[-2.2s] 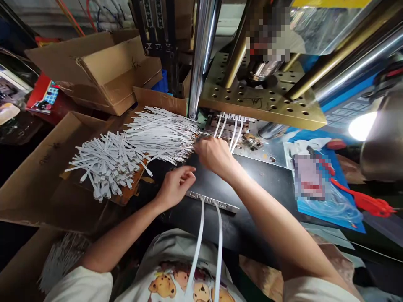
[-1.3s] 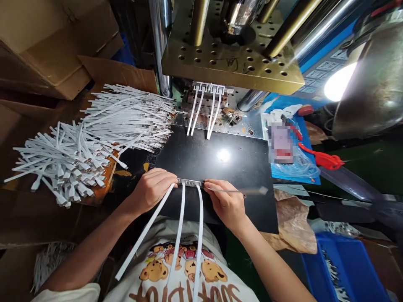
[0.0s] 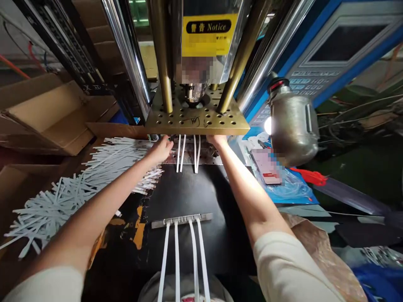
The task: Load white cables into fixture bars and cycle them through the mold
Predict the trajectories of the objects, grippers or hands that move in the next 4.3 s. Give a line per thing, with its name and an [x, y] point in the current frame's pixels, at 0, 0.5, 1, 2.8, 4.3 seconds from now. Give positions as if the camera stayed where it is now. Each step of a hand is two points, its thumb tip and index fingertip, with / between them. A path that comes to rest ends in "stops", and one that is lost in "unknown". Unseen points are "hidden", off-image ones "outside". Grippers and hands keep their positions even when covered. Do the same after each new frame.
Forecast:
metal fixture bar: hidden hidden [262, 230] [190, 238] [190, 238]
bunch of four white cables: [189, 154] [223, 196] [295, 287] [212, 267] [212, 267]
flat white cable: [164, 262] [164, 262] [164, 278] [177, 158] [176, 158]
flat white cable: [203, 260] [203, 260] [209, 281] [198, 158] [196, 159]
pair of white cables: [186, 262] [186, 262] [189, 280] [188, 157] [188, 159]
white plastic runner: hidden hidden [268, 228] [191, 233] [191, 233]

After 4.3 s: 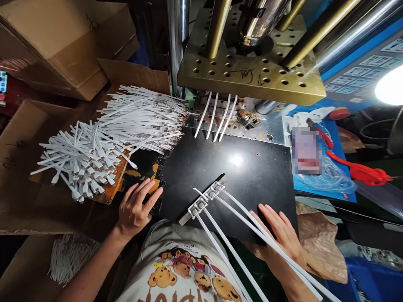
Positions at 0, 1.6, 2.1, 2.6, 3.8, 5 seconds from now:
metal fixture bar: [203, 200] [207, 185] [210, 190] [209, 189] [211, 194] [213, 191]
bunch of four white cables: [242, 243] [232, 249] [224, 250] [267, 258] [64, 156] hidden
flat white cable: hidden hidden hidden hidden [191, 145] [215, 247]
white plastic runner: [205, 197] [210, 184] [299, 192] hidden hidden hidden
left hand: [144, 201]/[162, 189] [185, 185]/[187, 186] [188, 184]/[196, 180] [199, 209]/[217, 211] [110, 154]/[99, 145] [208, 195]/[205, 198]
right hand: [257, 231]/[252, 214] [229, 187]/[225, 189] [327, 190]/[314, 181] [225, 210]/[218, 203] [215, 156]/[216, 163] [222, 199]/[214, 199]

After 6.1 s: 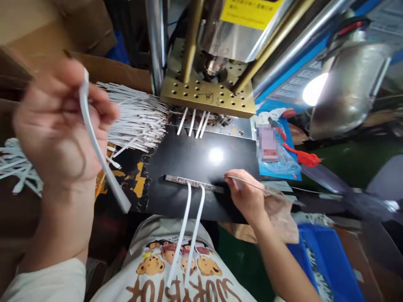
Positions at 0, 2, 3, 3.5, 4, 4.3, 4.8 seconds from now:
metal fixture bar: hidden [215, 98] [198, 188] stops
metal fixture bar: [193, 183] [193, 183] [168, 133] hidden hidden hidden hidden
flat white cable: [182, 122] [193, 124] [192, 215] stops
flat white cable: [205, 125] [223, 129] [235, 216] stops
pair of white cables: [196, 123] [211, 127] [214, 217] stops
flat white cable: [183, 229] [183, 229] [141, 179] [191, 119] stops
flat white cable: [196, 231] [196, 231] [158, 178] [201, 120] stops
flat white cable: [98, 147] [177, 216] [127, 180] [186, 119] [189, 116] stops
flat white cable: [263, 189] [242, 204] [206, 162] [223, 114] [209, 122] [208, 126] [212, 122]
white plastic runner: hidden [215, 97] [199, 187] stops
left hand: [113, 107]/[95, 83] [186, 98]/[189, 98] [147, 133]/[148, 129] unknown
right hand: [227, 177]/[223, 178] [237, 91]/[238, 107] [224, 166]/[223, 169] [222, 93]/[218, 89] [219, 94]/[215, 90] [214, 95]/[207, 93] [226, 172]/[223, 161]

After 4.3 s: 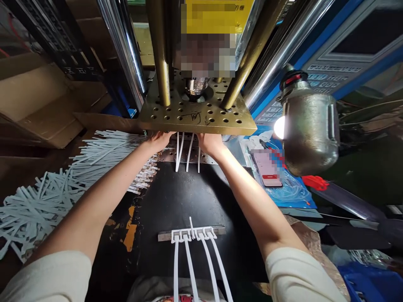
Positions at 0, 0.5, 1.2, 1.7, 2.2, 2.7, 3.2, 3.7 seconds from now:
flat white cable: [176, 270] [176, 270] [176, 270] [176, 270] [176, 270] [175, 301] outside outside
flat white cable: [222, 268] [222, 268] [222, 268] [222, 268] [222, 268] outside outside outside
pair of white cables: [201, 270] [201, 270] [201, 270] [201, 270] [201, 270] outside outside outside
white plastic runner: [192, 231] [192, 231] [192, 231] [192, 231] [192, 231] [191, 229] [210, 200] hidden
left hand: [170, 133]/[180, 127] [161, 187]/[171, 169] [122, 251]/[139, 229] [121, 252]/[140, 228] [121, 251]/[140, 228] [162, 237]/[167, 226] [166, 232]/[169, 230] [178, 249]/[190, 243]
right hand: [199, 129]/[193, 127] [220, 210]/[215, 197] [247, 261]/[230, 242] [246, 262]/[230, 243] [250, 260]/[228, 239] [217, 243]/[210, 229] [217, 184]/[214, 183] [266, 239]/[259, 226]

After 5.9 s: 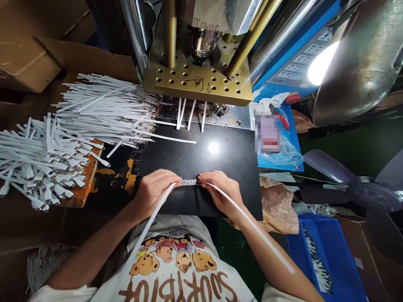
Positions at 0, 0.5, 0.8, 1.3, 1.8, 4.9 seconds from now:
metal fixture bar: [190, 181] [189, 184] [191, 184] [184, 184] [184, 184] [194, 82]
flat white cable: [154, 214] [174, 241] [179, 236] [177, 236] [177, 236] [182, 113]
flat white cable: [252, 221] [215, 234] [232, 224] [226, 237] [226, 237] [202, 114]
flat white cable: hidden hidden hidden [134, 125] [131, 170] [177, 116]
flat white cable: [173, 138] [173, 138] [173, 138] [174, 138] [248, 229] [205, 117]
left hand: [179, 183]/[182, 184] [184, 191]/[189, 191] [183, 189]/[188, 189] [149, 137]/[149, 141] [145, 138]/[141, 121] [171, 91]/[175, 82]
right hand: [205, 182]/[199, 184] [198, 189]/[191, 190] [204, 174]/[191, 178] [201, 150]/[200, 152] [207, 189]/[201, 188] [213, 87]/[207, 82]

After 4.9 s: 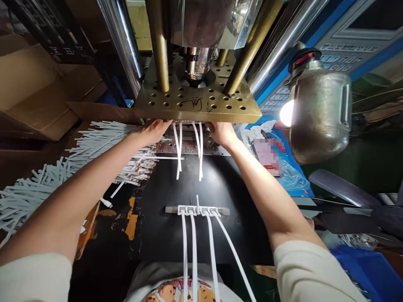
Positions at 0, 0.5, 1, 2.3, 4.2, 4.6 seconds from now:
flat white cable: [194, 256] [194, 256] [194, 256] [194, 256] [187, 278] [188, 246]
flat white cable: [213, 256] [213, 256] [213, 256] [213, 256] [203, 282] [197, 234]
flat white cable: [185, 256] [185, 256] [185, 256] [185, 256] [183, 277] [197, 269]
flat white cable: [236, 255] [236, 255] [236, 255] [236, 255] [237, 284] [223, 235]
flat white cable: [202, 149] [197, 145] [198, 142] [198, 149] stops
left hand: [169, 131]/[173, 123] [170, 123]/[178, 115] unknown
right hand: [205, 125]/[200, 121] [203, 115]/[201, 111] [203, 133]/[196, 125] [248, 245]/[233, 228] [254, 222]/[245, 208] [203, 220]/[191, 221]

